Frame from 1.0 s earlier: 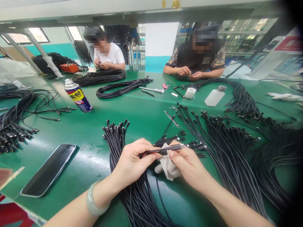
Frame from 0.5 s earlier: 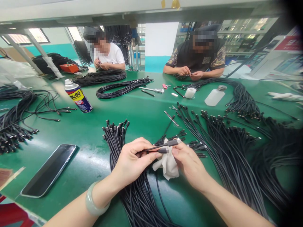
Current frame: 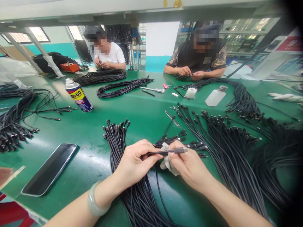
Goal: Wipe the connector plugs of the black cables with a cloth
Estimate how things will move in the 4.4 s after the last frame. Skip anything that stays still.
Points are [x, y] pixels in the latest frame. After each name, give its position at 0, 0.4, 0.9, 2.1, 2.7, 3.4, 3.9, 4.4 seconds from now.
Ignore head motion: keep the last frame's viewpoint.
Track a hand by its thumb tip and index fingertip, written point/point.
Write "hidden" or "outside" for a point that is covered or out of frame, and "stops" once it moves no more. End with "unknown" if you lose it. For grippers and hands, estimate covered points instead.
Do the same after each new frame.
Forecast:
white wiping cloth: [168, 162] [167, 155] [164, 158] [164, 166] [163, 163] [170, 164] [168, 159] [169, 163]
pair of black cables: [160, 153] [157, 145] [158, 147] [157, 144] [157, 146] [162, 152] [158, 144] [160, 150]
left hand: [160, 156]/[163, 154] [158, 148]/[157, 155] [160, 151]/[157, 160] [161, 147]/[152, 158] [160, 149]/[154, 159] [162, 155]/[159, 164] [159, 148]/[152, 161] [161, 152]/[159, 161]
right hand: [170, 152]/[172, 162] [172, 145]/[172, 153] [165, 153]/[165, 157] [165, 152]/[171, 159] [167, 146]/[169, 156] [174, 147]/[171, 155] [174, 145]/[170, 154] [171, 148]/[169, 155]

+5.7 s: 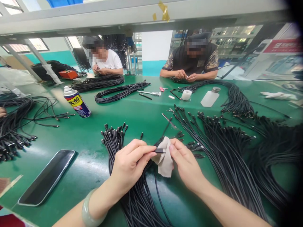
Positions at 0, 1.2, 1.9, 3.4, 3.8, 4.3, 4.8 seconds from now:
white wiping cloth: [165, 160] [172, 160] [170, 162] [165, 165] [167, 156] stops
black cable with plug: [158, 151] [161, 154] [161, 156] [159, 157] [140, 140] [136, 148] [148, 139]
left hand: [152, 152]/[158, 150] [153, 156]/[159, 150] [155, 158]/[160, 153] [156, 157]/[158, 162] [140, 142]/[144, 135] [124, 137]/[121, 139] [143, 142]/[146, 136]
right hand: [168, 144]/[164, 152] [176, 147]/[171, 157] [173, 149]/[170, 157] [170, 154]/[168, 158] [172, 144]/[170, 149] [169, 145]/[168, 151] [171, 139]/[170, 147]

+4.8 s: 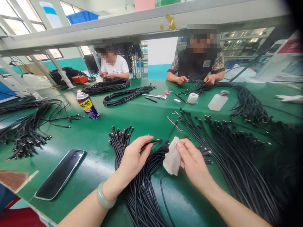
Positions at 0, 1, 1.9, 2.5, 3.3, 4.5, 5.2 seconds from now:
white wiping cloth: [172, 158] [171, 167] [169, 163] [174, 161] [171, 169] [172, 161] [172, 162]
black cable with plug: [153, 141] [165, 156] [164, 155] [164, 156] [165, 161] [151, 140] [150, 139]
left hand: [149, 144]/[152, 139] [162, 157]/[164, 153] [163, 158]/[164, 154] [162, 155]/[163, 163] [163, 158]/[164, 169] [146, 144]/[150, 138] [133, 143]/[128, 143]
right hand: [177, 143]/[176, 150] [171, 153]/[170, 158] [173, 153]/[172, 158] [180, 148]/[177, 152] [170, 157]/[170, 165] [173, 151]/[173, 157] [172, 151]/[174, 158]

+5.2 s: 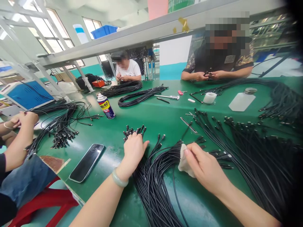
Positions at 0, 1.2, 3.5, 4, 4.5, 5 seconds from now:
white wiping cloth: [185, 161] [184, 163] [184, 165] [185, 168] [184, 164] [187, 162]
black cable with plug: hidden [173, 147] hidden hidden hidden [177, 157]
left hand: [146, 141]/[141, 142] [166, 148]/[174, 139] unknown

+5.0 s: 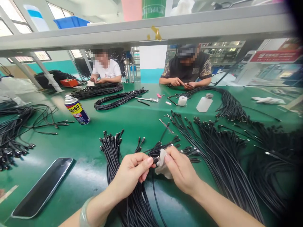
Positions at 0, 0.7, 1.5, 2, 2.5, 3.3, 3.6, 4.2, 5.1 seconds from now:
left hand: [153, 156]/[154, 169] [157, 161]/[154, 174] [156, 160]/[155, 172] [155, 162]/[159, 168] [152, 164]/[155, 162] [153, 164]/[156, 163] [154, 163]/[155, 163] [153, 161]/[155, 162] [151, 159]/[153, 155]
right hand: [166, 155]/[163, 163] [165, 157]/[165, 165] [165, 158]/[163, 165] [170, 159]/[167, 166] [175, 155]/[172, 163] [174, 155]/[171, 162] [173, 155]/[171, 161] [172, 155]/[170, 161] [169, 150]/[169, 159]

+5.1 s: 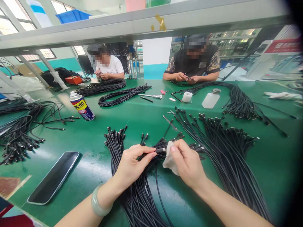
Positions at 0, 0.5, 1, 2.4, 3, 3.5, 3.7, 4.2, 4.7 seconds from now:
white wiping cloth: [169, 159] [166, 162] [166, 164] [168, 159] [169, 160] [166, 164] [163, 166] [156, 161] [156, 166]
black cable with plug: [160, 151] [159, 152] [159, 151] [148, 136] stops
black cable with plug: hidden hidden hidden hidden [124, 147] [146, 150] [151, 154] [151, 157] [151, 157]
left hand: [155, 154]/[157, 151] [156, 156]/[156, 147] [153, 154]/[151, 146] [123, 136]/[125, 135] [126, 150]/[125, 145] [144, 153]/[144, 139] [149, 156]/[149, 141] [149, 157]/[152, 150] [149, 158]/[152, 157]
right hand: [173, 146]/[172, 155] [166, 150]/[167, 155] [165, 148]/[169, 157] [169, 145]/[171, 155] [168, 145]/[171, 155] [164, 148]/[168, 159] [161, 152]/[164, 162] [156, 157]/[155, 160] [155, 155]/[157, 161]

